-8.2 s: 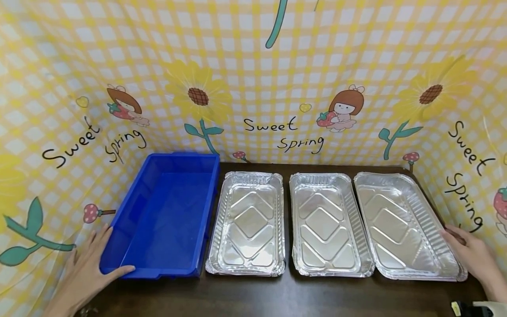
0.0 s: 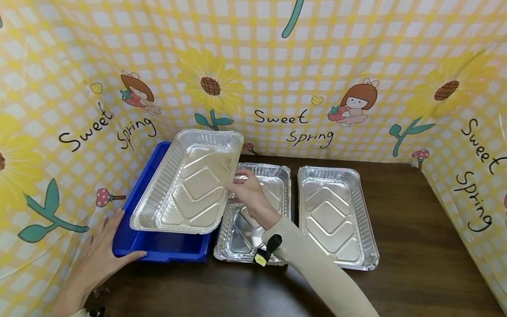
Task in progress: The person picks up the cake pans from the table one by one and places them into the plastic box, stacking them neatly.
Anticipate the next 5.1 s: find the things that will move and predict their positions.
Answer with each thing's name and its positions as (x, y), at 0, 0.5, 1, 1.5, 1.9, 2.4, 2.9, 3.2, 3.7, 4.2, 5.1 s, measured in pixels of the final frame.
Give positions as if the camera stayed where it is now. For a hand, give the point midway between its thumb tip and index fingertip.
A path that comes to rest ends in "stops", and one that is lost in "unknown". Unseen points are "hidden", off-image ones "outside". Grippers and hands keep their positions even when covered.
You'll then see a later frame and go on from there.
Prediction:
rectangular foil cake pan: (193, 182) (184, 190) (176, 196) (176, 198) (174, 199) (174, 200) (176, 200) stops
right hand: (221, 179) (210, 187) (200, 192) (196, 194) (193, 194) (195, 193) (194, 195) (194, 199) (193, 197) (218, 185) (264, 192)

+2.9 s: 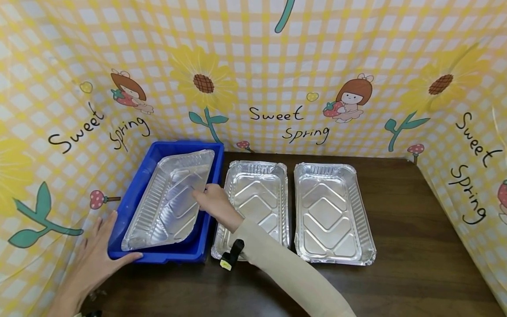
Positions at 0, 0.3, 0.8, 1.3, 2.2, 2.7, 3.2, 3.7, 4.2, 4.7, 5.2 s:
right hand: (189, 195) (189, 199) (189, 197) (214, 185) (261, 190) (285, 192) (309, 193) (331, 196) (343, 200) (354, 204) (356, 206)

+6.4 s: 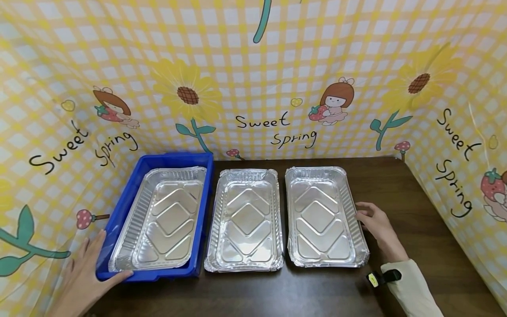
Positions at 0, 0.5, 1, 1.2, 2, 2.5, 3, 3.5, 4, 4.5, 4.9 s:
rectangular foil cake pan: (322, 217) (322, 217) (320, 216) (320, 215) (328, 212) (327, 209) (319, 204) (301, 203) (281, 201) (263, 196) (248, 196)
right hand: (347, 208) (345, 207) (344, 208) (344, 208) (352, 205) (352, 202) (345, 196) (329, 194) (310, 192) (293, 189) (279, 186)

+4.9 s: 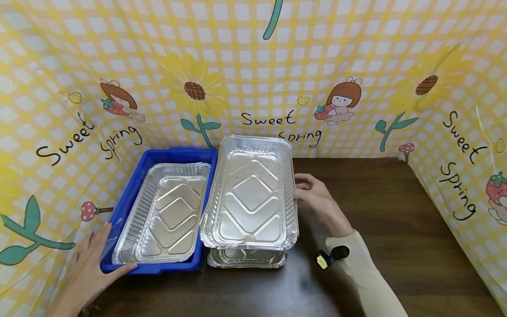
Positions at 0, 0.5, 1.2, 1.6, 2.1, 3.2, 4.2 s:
rectangular foil cake pan: (253, 193) (237, 189) (207, 188) (191, 190) (180, 193) (163, 202) (158, 205)
right hand: (284, 184) (270, 179) (242, 178) (226, 177) (212, 179) (193, 187) (188, 190)

